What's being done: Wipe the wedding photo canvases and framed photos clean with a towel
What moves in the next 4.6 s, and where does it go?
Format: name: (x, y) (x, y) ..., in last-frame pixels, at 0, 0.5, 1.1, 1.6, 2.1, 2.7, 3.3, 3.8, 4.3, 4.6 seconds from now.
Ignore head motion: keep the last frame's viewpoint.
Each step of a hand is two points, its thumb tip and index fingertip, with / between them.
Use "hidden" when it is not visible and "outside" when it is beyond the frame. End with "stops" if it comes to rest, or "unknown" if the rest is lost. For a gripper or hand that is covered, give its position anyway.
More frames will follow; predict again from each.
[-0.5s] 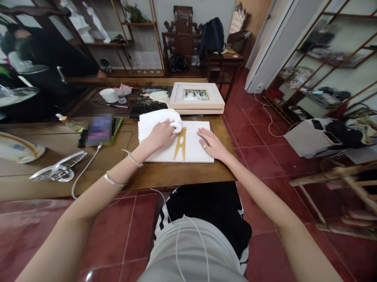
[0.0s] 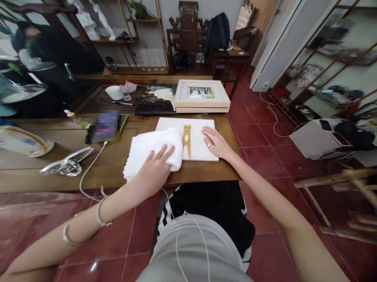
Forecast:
white towel: (153, 153) (157, 122) (156, 143) (160, 122) (144, 140) (146, 138) (145, 144) (150, 151) (157, 130) (155, 158)
left hand: (166, 169)/(169, 172) (173, 130)/(172, 130) (171, 159)/(170, 164) (175, 131)/(176, 131) (162, 152)/(160, 154) (165, 150)/(163, 153) (162, 156)/(161, 158) (167, 162)/(167, 163) (174, 140)/(173, 142) (170, 171)/(172, 172)
right hand: (204, 139)/(198, 131) (201, 141)/(198, 131) (201, 146)/(198, 135) stops

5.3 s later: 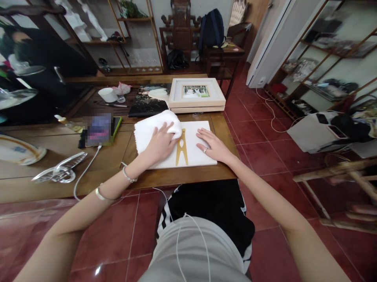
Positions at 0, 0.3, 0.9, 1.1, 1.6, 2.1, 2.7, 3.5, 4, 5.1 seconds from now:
white towel: (157, 129) (168, 158) (168, 123) (169, 121) (177, 162) (182, 125) (172, 123) (186, 156) (168, 140) (172, 130)
white close-up wedding photo canvas: (180, 143) (181, 136) (180, 144) (181, 144) (179, 137) (180, 146) (180, 144) (177, 134) (182, 143) (180, 144)
left hand: (178, 138)/(177, 138) (183, 175)/(184, 175) (186, 130)/(185, 130) (187, 129)/(185, 129) (194, 181)/(195, 178) (203, 127)/(195, 131) (191, 131)/(185, 133) (202, 177)/(204, 172) (182, 154)/(184, 154) (189, 141)/(187, 139)
right hand: (197, 145)/(194, 134) (197, 145)/(194, 134) (197, 145)/(195, 135) (197, 145)/(195, 135) (201, 141)/(194, 135) (201, 142)/(194, 135) (201, 142)/(194, 135) (202, 137)/(197, 127) (200, 142)/(193, 136) (200, 142)/(194, 135)

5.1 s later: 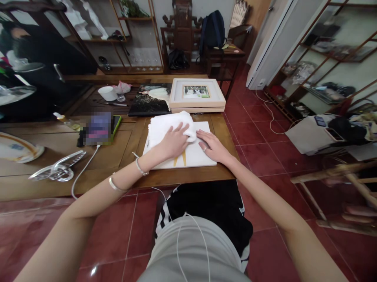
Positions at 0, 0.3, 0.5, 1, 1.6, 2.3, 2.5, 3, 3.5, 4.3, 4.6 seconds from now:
white towel: (171, 130) (169, 145) (168, 167) (168, 128) (146, 167) (146, 126) (144, 140) (142, 160) (153, 126) (148, 163) (152, 128)
left hand: (188, 142)/(187, 140) (181, 161)/(184, 160) (182, 188)/(186, 187) (185, 135)/(184, 135) (161, 182)/(164, 186) (162, 134)/(163, 136) (158, 151)/(159, 155) (156, 175)/(156, 183) (172, 134)/(171, 134) (164, 179)/(164, 181) (171, 138)/(167, 139)

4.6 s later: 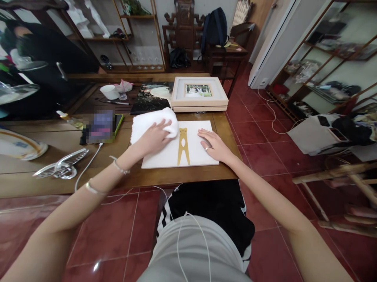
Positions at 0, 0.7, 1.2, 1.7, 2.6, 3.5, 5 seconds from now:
white towel: (154, 126) (166, 149) (174, 128) (175, 145) (186, 129) (176, 129) (149, 156)
left hand: (173, 137)/(169, 138) (184, 164)/(182, 166) (194, 137)/(191, 135) (194, 157)/(194, 154) (203, 140)/(202, 138) (194, 140)/(192, 138) (163, 171)/(166, 175)
right hand: (201, 142)/(195, 135) (201, 142)/(195, 135) (201, 142)/(195, 135) (203, 140)/(194, 134) (212, 129)/(208, 122) (202, 140)/(195, 131) (190, 158)/(183, 145)

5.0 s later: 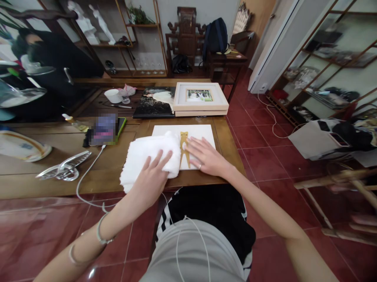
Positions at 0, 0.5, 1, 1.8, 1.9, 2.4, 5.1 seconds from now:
white towel: (151, 159) (144, 149) (142, 144) (176, 164) stops
white close-up wedding photo canvas: (183, 146) (188, 152) (198, 168) (203, 116) (186, 122) (140, 121) hidden
dark full-length wedding photo canvas: (155, 103) (155, 103) (155, 103) (155, 103) (155, 103) (155, 103) (112, 111)
left hand: (164, 174)/(167, 179) (158, 157)/(151, 168) (152, 152)/(140, 166) (149, 166)/(163, 140) (151, 186)/(166, 138) (135, 131)/(138, 126) (100, 130)/(92, 129)
right hand: (190, 161)/(184, 148) (184, 193)/(184, 160) (206, 188)/(193, 183) (230, 101)/(232, 110) (215, 108)/(217, 115) (173, 110)/(171, 112) unknown

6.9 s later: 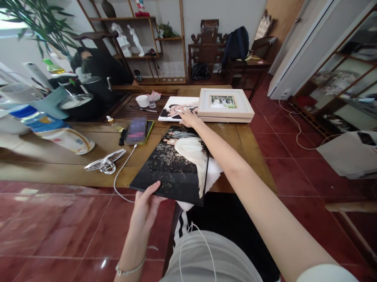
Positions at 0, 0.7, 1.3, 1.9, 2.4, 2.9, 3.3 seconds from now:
white towel: (212, 172) (212, 172) (187, 174) (156, 143) (180, 144) (178, 142) (175, 140)
dark full-length wedding photo canvas: (177, 162) (200, 157) (269, 157) (257, 160) (218, 158) (214, 157) (211, 154)
left hand: (159, 183)/(153, 177) (167, 157)/(167, 153) (178, 205)/(176, 202) (151, 152)/(149, 155) (186, 160)/(189, 162) (184, 152)/(183, 154) (181, 151)/(184, 149)
right hand: (181, 123)/(176, 112) (235, 132)/(228, 126) (315, 167)/(318, 158) (297, 168)/(301, 159) (250, 161)/(254, 150) (246, 162)/(252, 153) (243, 150)/(249, 154)

